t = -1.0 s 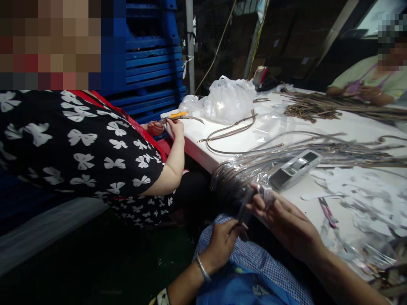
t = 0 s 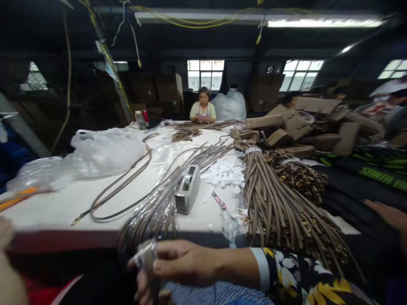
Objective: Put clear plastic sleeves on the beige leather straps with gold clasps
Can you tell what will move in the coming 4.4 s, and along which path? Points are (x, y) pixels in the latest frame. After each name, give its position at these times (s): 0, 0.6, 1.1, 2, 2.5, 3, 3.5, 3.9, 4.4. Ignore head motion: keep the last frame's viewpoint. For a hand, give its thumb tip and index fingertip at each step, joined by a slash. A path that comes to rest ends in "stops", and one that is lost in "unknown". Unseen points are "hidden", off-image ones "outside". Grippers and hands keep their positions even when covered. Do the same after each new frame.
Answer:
beige strap in clear plastic sleeve: (146, 256) (159, 286) (163, 267) (172, 285) (171, 282) (172, 270) (171, 244) (168, 261) (174, 256)
left hand: (186, 246)/(188, 240) (130, 300)/outside (166, 299)/(178, 291) outside/(155, 281) (148, 292)/(157, 268) (158, 282)/(166, 268) (174, 279)/(187, 295) (167, 283)/(181, 289) (160, 273)/(175, 279)

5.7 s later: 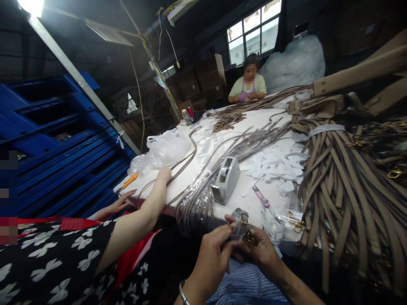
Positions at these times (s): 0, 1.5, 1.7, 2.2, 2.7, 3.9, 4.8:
beige strap in clear plastic sleeve: (240, 225) (238, 210) (235, 205) (228, 200) (228, 197) (242, 204) (251, 204)
white paper strip: hidden hidden hidden hidden (281, 160) (256, 232) (255, 235)
left hand: (238, 240)/(244, 232) (238, 221)/(236, 212) (236, 216)/(233, 207) (228, 210)/(227, 201) (230, 209)/(231, 200) (239, 212)/(245, 200) (244, 214)/(251, 204)
right hand: (239, 242)/(229, 220) (240, 215)/(239, 215) (240, 210)/(240, 212) (234, 207)/(233, 208) (279, 156)/(284, 157) (244, 211)/(240, 208) (248, 212)/(247, 208)

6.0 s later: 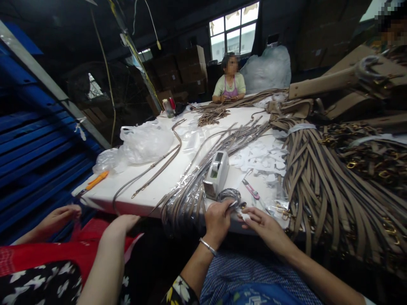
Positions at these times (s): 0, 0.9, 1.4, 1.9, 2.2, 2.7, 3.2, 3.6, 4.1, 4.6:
beige strap in clear plastic sleeve: (230, 198) (230, 198) (229, 198) (226, 198) (225, 198) (226, 199) (231, 198) (244, 193) hidden hidden
white paper strip: (244, 217) (234, 207) (232, 205) (232, 204) (226, 203) (225, 202) hidden hidden hidden hidden
left hand: (231, 209)/(234, 202) (228, 210)/(229, 204) (226, 211)/(230, 206) (226, 212)/(231, 208) (226, 211)/(230, 208) (230, 206)/(231, 201) (232, 208)/(234, 210) (240, 196)/(235, 196) (293, 212)/(289, 203) (176, 196)/(176, 192)
right hand: (245, 217)/(242, 209) (236, 207)/(238, 204) (235, 203)/(238, 204) (236, 200)/(229, 200) (233, 198)/(229, 201) (228, 191)/(227, 193) (233, 207)/(229, 208) (249, 212)/(250, 193) outside (252, 204)/(246, 204)

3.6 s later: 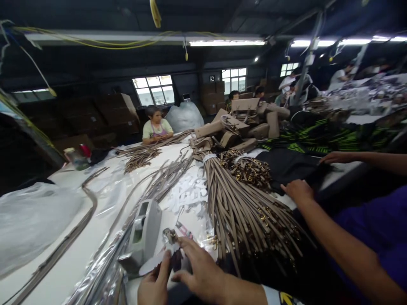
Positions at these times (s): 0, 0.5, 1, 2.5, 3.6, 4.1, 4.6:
left hand: (168, 253)/(168, 252) (201, 252)/(201, 239) outside unknown
right hand: (177, 271)/(175, 244) (262, 118)/(259, 115) (174, 261)/(174, 261) outside outside outside outside

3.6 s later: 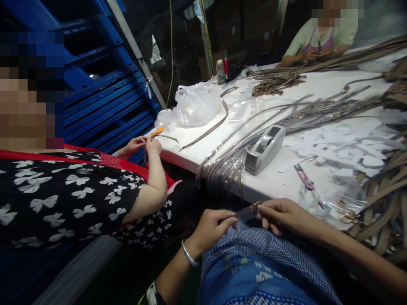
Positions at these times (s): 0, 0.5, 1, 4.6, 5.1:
beige strap in clear plastic sleeve: (243, 214) (248, 220) (237, 224) hidden hidden
left hand: (237, 219)/(240, 225) (232, 221)/(240, 214) (218, 216)/(227, 210) (268, 68)/(271, 77) (229, 158)/(232, 157)
right hand: (258, 206)/(259, 220) (259, 219)/(271, 237) (256, 214)/(246, 203) unknown

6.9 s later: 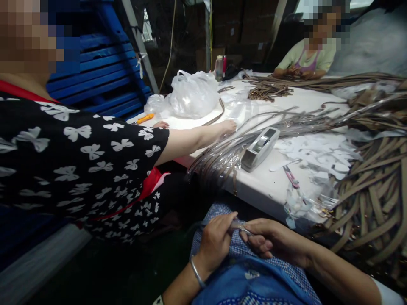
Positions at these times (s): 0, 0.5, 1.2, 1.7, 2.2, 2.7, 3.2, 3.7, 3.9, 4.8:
beige strap in clear plastic sleeve: (242, 228) (254, 221) (246, 208) (244, 225) (266, 180) (250, 183) (234, 212) (256, 174) (247, 184) (243, 232)
left hand: (227, 230)/(237, 214) (230, 221)/(236, 215) (240, 220)/(243, 235) (230, 224)/(235, 210) (246, 224)/(245, 204) (236, 215)/(247, 235) (210, 205)/(213, 194) (239, 215)/(245, 219) (239, 219)/(245, 222) (216, 216)/(226, 207)
right hand: (246, 227)/(245, 238) (266, 224)/(263, 241) (248, 217)/(238, 200) (247, 223)/(247, 241) (270, 188)/(257, 169) (249, 190)/(240, 173) (237, 213)/(239, 228) (259, 182)/(243, 166) (245, 192)/(235, 175) (250, 238)/(244, 249)

